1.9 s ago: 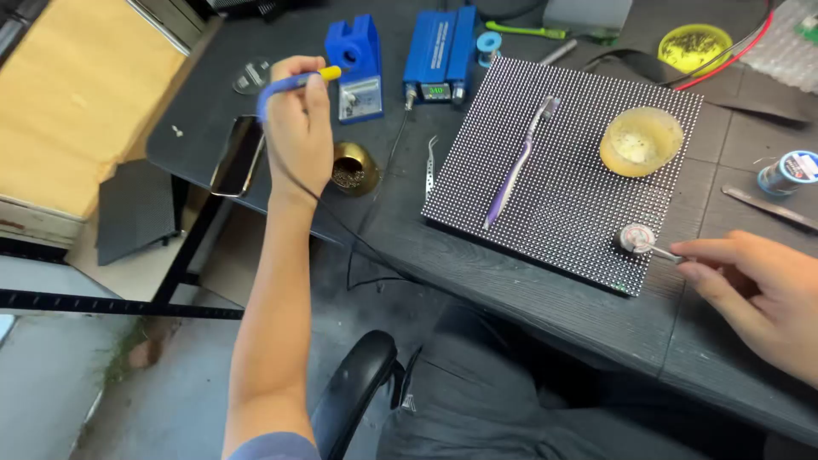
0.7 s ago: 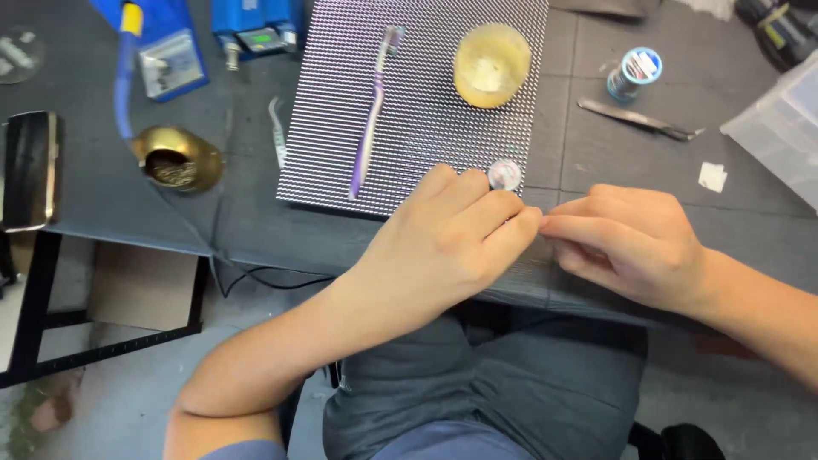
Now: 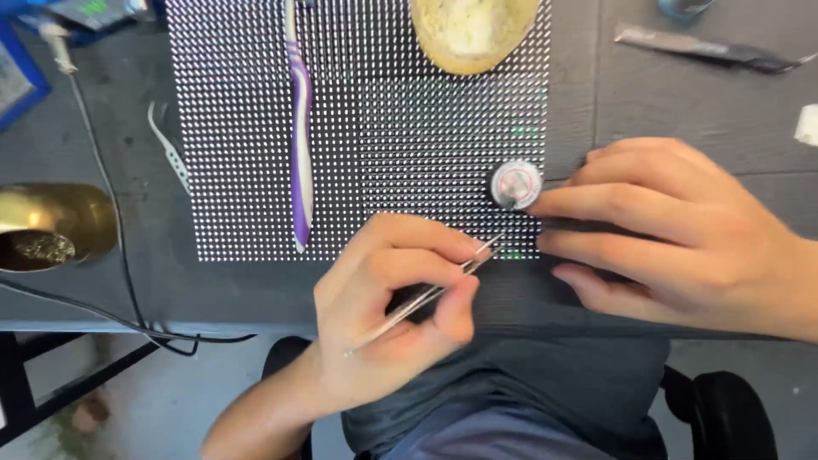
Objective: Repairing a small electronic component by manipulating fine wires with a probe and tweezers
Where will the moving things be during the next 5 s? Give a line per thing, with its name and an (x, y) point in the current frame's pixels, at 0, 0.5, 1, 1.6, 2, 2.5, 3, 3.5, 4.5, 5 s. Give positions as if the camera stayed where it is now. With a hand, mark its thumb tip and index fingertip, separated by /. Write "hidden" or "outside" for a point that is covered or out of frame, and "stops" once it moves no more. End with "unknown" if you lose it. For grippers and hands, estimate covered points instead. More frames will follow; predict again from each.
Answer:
straight silver tweezers: (426, 296) (456, 284) (468, 274) (465, 274) (466, 275) (463, 277) (466, 275) (465, 279) stops
left hand: (470, 282)/(459, 277) (492, 259)/(489, 263) (503, 249)/(499, 254) (500, 239)/(498, 251) stops
right hand: (558, 269)/(551, 243) (565, 255)/(547, 226) (568, 245)/(554, 220) (565, 239)/(549, 216) stops

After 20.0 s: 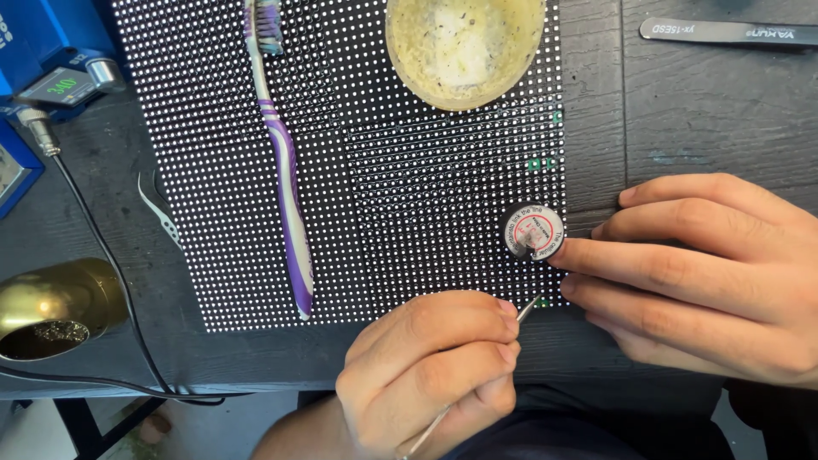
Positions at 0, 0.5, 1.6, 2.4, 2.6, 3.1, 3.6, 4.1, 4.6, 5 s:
straight silver tweezers: (464, 388) (467, 389) (496, 392) (500, 391) (499, 392) (497, 391) stops
left hand: (513, 337)/(510, 353) (513, 337)/(509, 349) (524, 364)/(518, 365) (529, 358)/(519, 366) (529, 360)/(519, 365) (531, 365)/(519, 367) (526, 371)/(519, 371) stops

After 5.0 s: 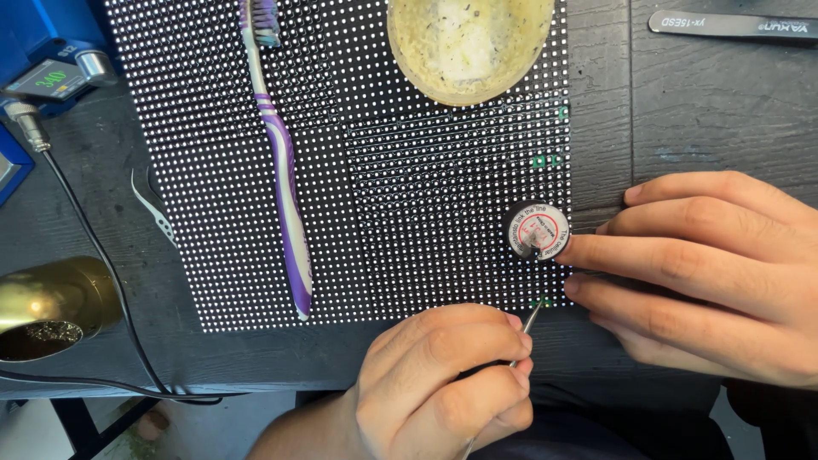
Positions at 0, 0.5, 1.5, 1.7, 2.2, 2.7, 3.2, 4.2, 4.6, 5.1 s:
straight silver tweezers: (496, 396) (498, 395) (497, 394) (498, 395) (495, 395) (484, 397) (481, 397) (459, 403) stops
left hand: (530, 376)/(522, 372) (527, 377)/(524, 369) (527, 378)/(525, 370) (525, 381)/(522, 370) (525, 377)/(522, 369) (515, 376)/(508, 372) (510, 375)/(503, 371) (493, 390)/(473, 388) (499, 385)/(480, 384) (493, 389)/(480, 388)
right hand: (588, 307)/(568, 286) (585, 308)/(565, 286) (585, 310)/(565, 285) (586, 310)/(565, 285) (583, 308)/(563, 286) (577, 315)/(558, 289) (580, 319)/(557, 289) (567, 322)/(543, 291) (569, 321)/(543, 291) (571, 320)/(549, 290)

